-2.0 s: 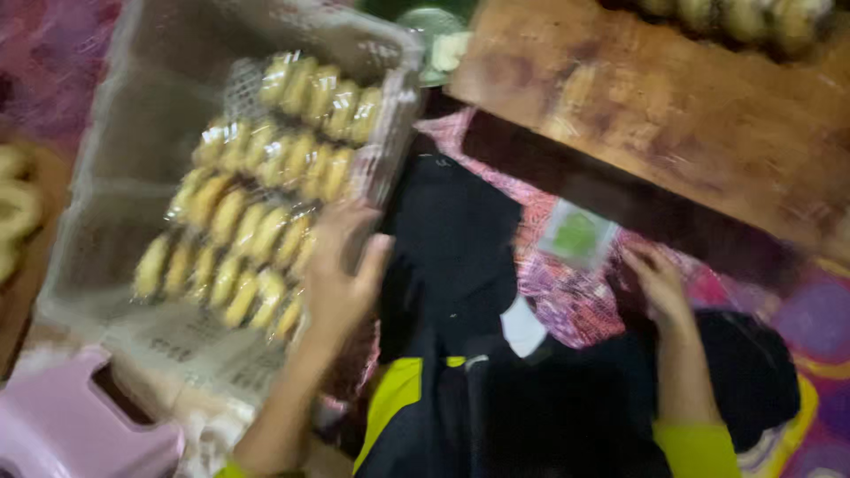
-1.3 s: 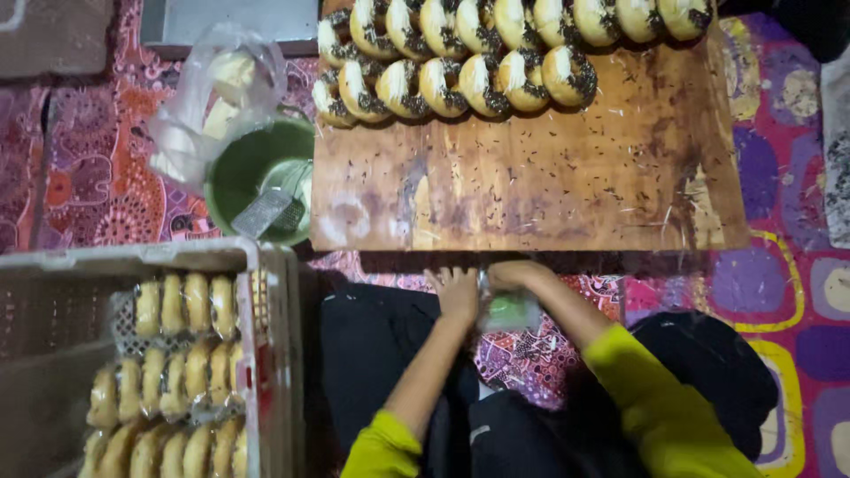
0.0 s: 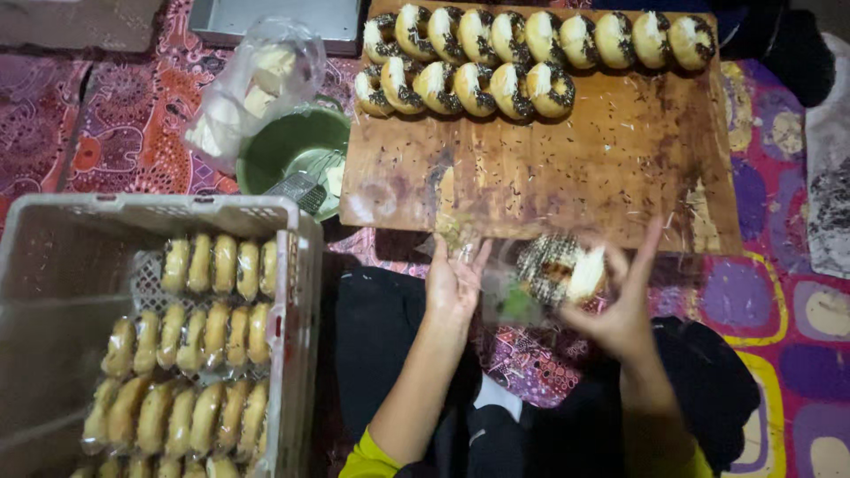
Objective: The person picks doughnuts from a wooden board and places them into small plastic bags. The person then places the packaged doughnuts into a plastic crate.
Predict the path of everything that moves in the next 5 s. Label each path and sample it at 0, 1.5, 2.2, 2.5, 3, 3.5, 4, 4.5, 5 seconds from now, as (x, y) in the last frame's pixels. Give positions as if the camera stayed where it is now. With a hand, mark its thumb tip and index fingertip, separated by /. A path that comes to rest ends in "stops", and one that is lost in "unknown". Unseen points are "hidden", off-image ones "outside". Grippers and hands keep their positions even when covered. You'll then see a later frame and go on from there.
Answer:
sprinkled doughnut: (560, 270) (538, 404) (428, 339) (590, 282) (598, 282) stops
sprinkled doughnut: (550, 90) (550, 90) (550, 90) (550, 90) (550, 90) (550, 104) (559, 166) (518, 294) (574, 363)
small clear plastic bag: (456, 244) (527, 409) (424, 348) (590, 281) stops
small clear plastic bag: hidden hidden hidden hidden (507, 297) (402, 292) (427, 253) (497, 283) (567, 347)
left hand: (437, 232)/(467, 220) (533, 418)/(571, 398) (407, 369)/(403, 353) (498, 311)/(482, 268) (482, 285)/(448, 255) (371, 268)/(389, 255) (395, 247)/(421, 231) (490, 265)/(484, 249) (548, 339)/(551, 320)
right hand: (556, 285)/(658, 205) (535, 432)/(520, 385) (454, 336)/(455, 325) (582, 275)/(599, 271) (505, 290)/(508, 286) (529, 110)/(606, 77) (534, 200)/(616, 141) (525, 317)/(613, 235) (586, 330)/(579, 316)

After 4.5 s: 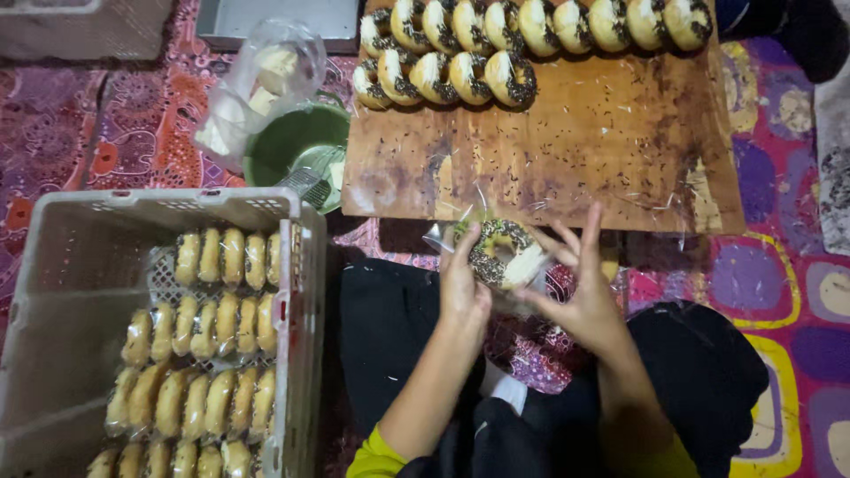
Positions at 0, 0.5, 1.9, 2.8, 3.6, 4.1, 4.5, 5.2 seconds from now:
sprinkled doughnut: (607, 270) (607, 270) (607, 270) (140, 251) (161, 251) stops
sprinkled doughnut: (505, 255) (555, 318) (519, 304) (115, 246) (135, 253) stops
small clear plastic bag: (593, 256) (593, 256) (593, 256) (138, 252) hidden hidden hidden hidden
small clear plastic bag: (486, 247) (549, 303) (519, 304) (110, 248) hidden hidden hidden hidden
small clear plastic bag: hidden hidden hidden hidden hidden (508, 297) (419, 260) (395, 248)
left hand: (481, 230)/(476, 218) (531, 296)/(535, 279) (491, 319)/(488, 305) (167, 254)/(99, 228) (483, 295)/(474, 258) (482, 292)/(476, 258) (397, 245)/(410, 240) (370, 240)/(398, 229)
right hand: (511, 278)/(595, 195) (568, 287)/(561, 274) (529, 306)/(526, 297) (533, 320)/(523, 300) (503, 264)/(505, 246) (490, 280)/(498, 275) (488, 277)/(481, 257) (543, 179)/(617, 122)

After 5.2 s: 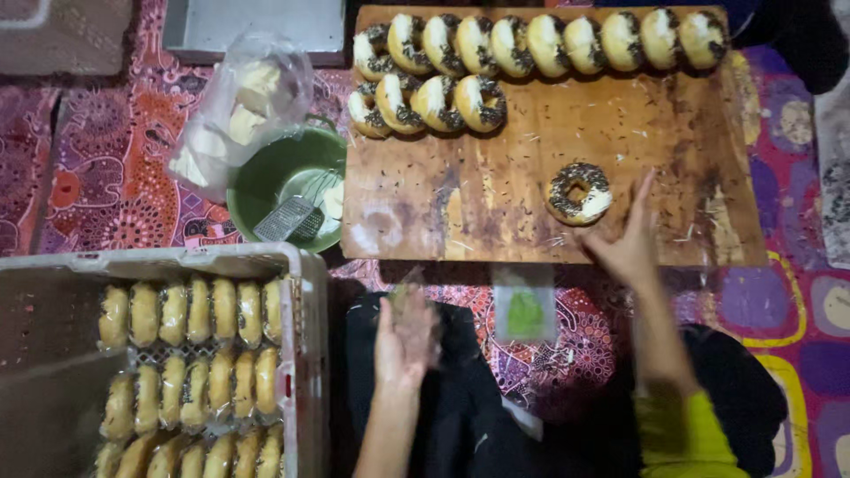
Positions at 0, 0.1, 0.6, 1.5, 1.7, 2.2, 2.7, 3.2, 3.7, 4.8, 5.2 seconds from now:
sprinkled doughnut: (579, 194) (587, 204) (585, 334) outside outside (378, 404) (602, 313) (631, 328) stops
sprinkled doughnut: (479, 104) (479, 104) (479, 104) (479, 104) (479, 104) (479, 104) (479, 104) (479, 104) (500, 129) (544, 321) (612, 418)
small clear plastic bag: (412, 308) (447, 301) (603, 377) outside outside (373, 427) (603, 315) (631, 328) stops
small clear plastic bag: hidden hidden hidden hidden hidden hidden hidden (527, 336) (403, 278) (544, 330) (614, 411)
left hand: (384, 302)/(413, 286) (412, 290)/(438, 272) (529, 303)/(532, 287) (607, 475)/(612, 460) outside (370, 425)/(375, 425) (520, 351)/(504, 311) (511, 331)/(493, 293) (369, 278)/(394, 261) (537, 313)/(534, 300) (596, 408)/(583, 374)
right hand: (569, 231)/(647, 173) (565, 226)/(658, 183) (581, 378)/(691, 299) (662, 444)/(661, 422) (620, 474)/(602, 440) (444, 383)/(440, 379) (615, 298)/(626, 290) (517, 321)/(527, 325) (484, 141)/(549, 93) (576, 387)/(676, 312) (647, 395)/(636, 379)

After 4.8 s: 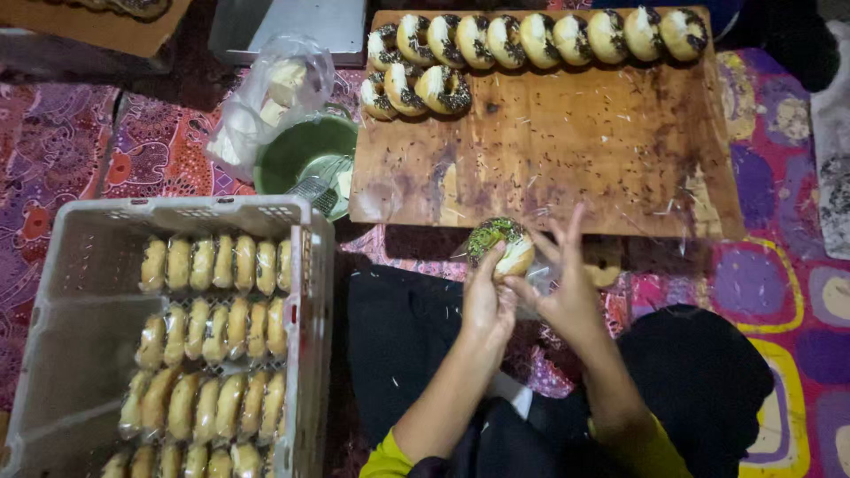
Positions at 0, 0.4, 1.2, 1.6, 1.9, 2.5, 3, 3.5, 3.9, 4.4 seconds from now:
sprinkled doughnut: (501, 250) (555, 327) (469, 363) (413, 319) (568, 257) (600, 259) stops
sprinkled doughnut: (442, 90) (442, 90) (442, 90) (442, 90) (442, 90) (442, 90) (434, 87) (477, 132) (468, 222) (529, 289)
small clear plastic bag: (497, 252) (549, 311) (478, 368) (416, 326) (569, 261) (607, 267) hidden hidden hidden hidden
small clear plastic bag: hidden hidden hidden hidden hidden (522, 299) (385, 256) (400, 236) (455, 228) (523, 285)
left hand: (493, 240)/(496, 236) (529, 303)/(523, 280) (442, 301)/(463, 295) (394, 344)/(392, 341) (486, 304)/(472, 273) (502, 280)/(488, 248) (353, 238)/(371, 227) (368, 229)/(393, 214) (421, 219)/(438, 209) (520, 289)/(487, 245)
right hand: (517, 290)/(596, 215) (573, 291)/(565, 277) (485, 335)/(478, 326) (445, 316)/(446, 320) (574, 255)/(587, 251) (509, 278)/(519, 279) (423, 100)/(475, 65) (473, 169)/(532, 108) (477, 265)/(541, 176) (560, 296)/(571, 267)

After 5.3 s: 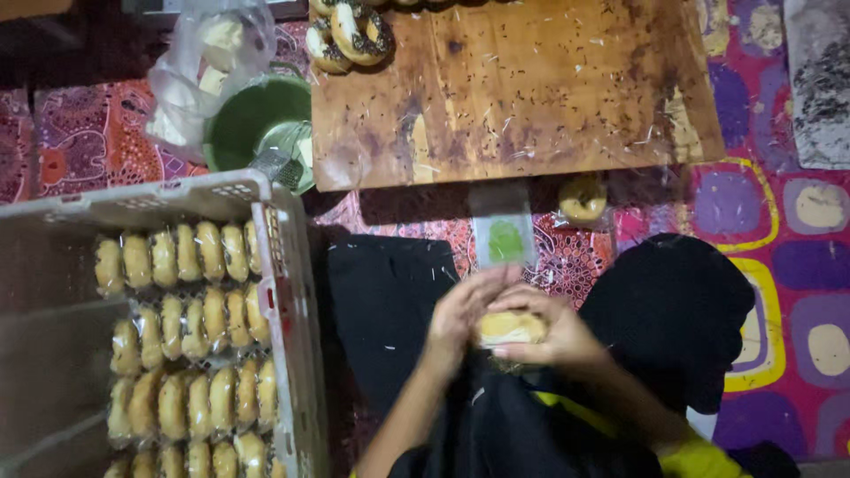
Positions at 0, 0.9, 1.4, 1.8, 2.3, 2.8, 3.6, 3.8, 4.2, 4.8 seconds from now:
sprinkled doughnut: (511, 328) (587, 190) (581, 202) stops
sprinkled doughnut: (361, 32) (361, 32) (361, 32) (361, 32) (361, 32) (435, 188) (547, 297) (562, 350) (517, 387) (389, 304)
small clear plastic bag: (511, 328) (581, 200) (563, 189) hidden hidden hidden hidden hidden hidden hidden
small clear plastic bag: hidden hidden (482, 235) (366, 246) (334, 197) (374, 186) (541, 280) (558, 343) (527, 377) (394, 307)
left hand: (498, 310)/(513, 282) (558, 203)/(545, 195) (469, 239)/(446, 206) (335, 219)/(358, 211) (302, 197)/(321, 177) (353, 184)/(373, 168) (510, 263)/(518, 250) (536, 314)/(542, 313) (508, 376)/(532, 349) (374, 338)/(368, 331)
right hand: (509, 358)/(496, 330) (608, 204)/(619, 192) (469, 219)/(467, 210) (420, 212)/(408, 186) (412, 128)/(430, 44) (440, 213)/(492, 97) (577, 260)/(565, 240) (572, 318)/(572, 299) (549, 366)/(534, 339) (413, 297)/(415, 289)

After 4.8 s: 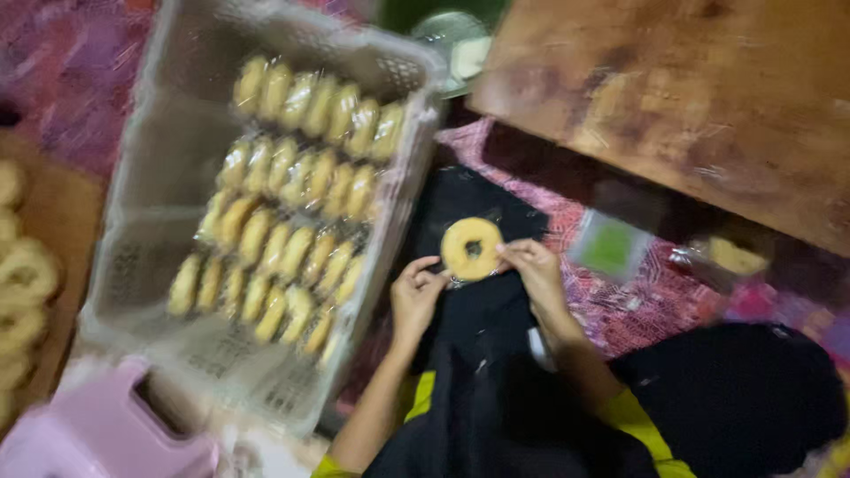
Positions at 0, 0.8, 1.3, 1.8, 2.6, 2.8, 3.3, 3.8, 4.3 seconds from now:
sprinkled doughnut: hidden hidden hidden (690, 248) (294, 124) (309, 101) (322, 95) (277, 112) (277, 112)
sprinkled doughnut: (734, 255) (620, 286) hidden hidden hidden hidden hidden hidden hidden
sprinkled doughnut: (471, 248) (588, 299) (366, 117) (355, 134) stops
small clear plastic bag: (471, 252) (585, 299) (366, 117) (355, 134) stops
small clear plastic bag: hidden hidden hidden hidden hidden hidden hidden (592, 243) (578, 260)
left hand: (445, 274)/(440, 265) (598, 303)/(607, 207) (364, 120)/(337, 124) (579, 216)/(564, 164) (261, 138)/(268, 144) (279, 112)/(270, 128) (389, 83)/(381, 88) (570, 233)/(563, 209) (565, 254)/(558, 207)
right hand: (499, 252)/(501, 244) (618, 284)/(584, 274) (637, 304)/(601, 290) (693, 249)/(710, 268) (543, 315)/(561, 283) (572, 309)/(581, 286) (649, 334)/(657, 313) (634, 232)/(640, 233) (573, 245)/(578, 240)

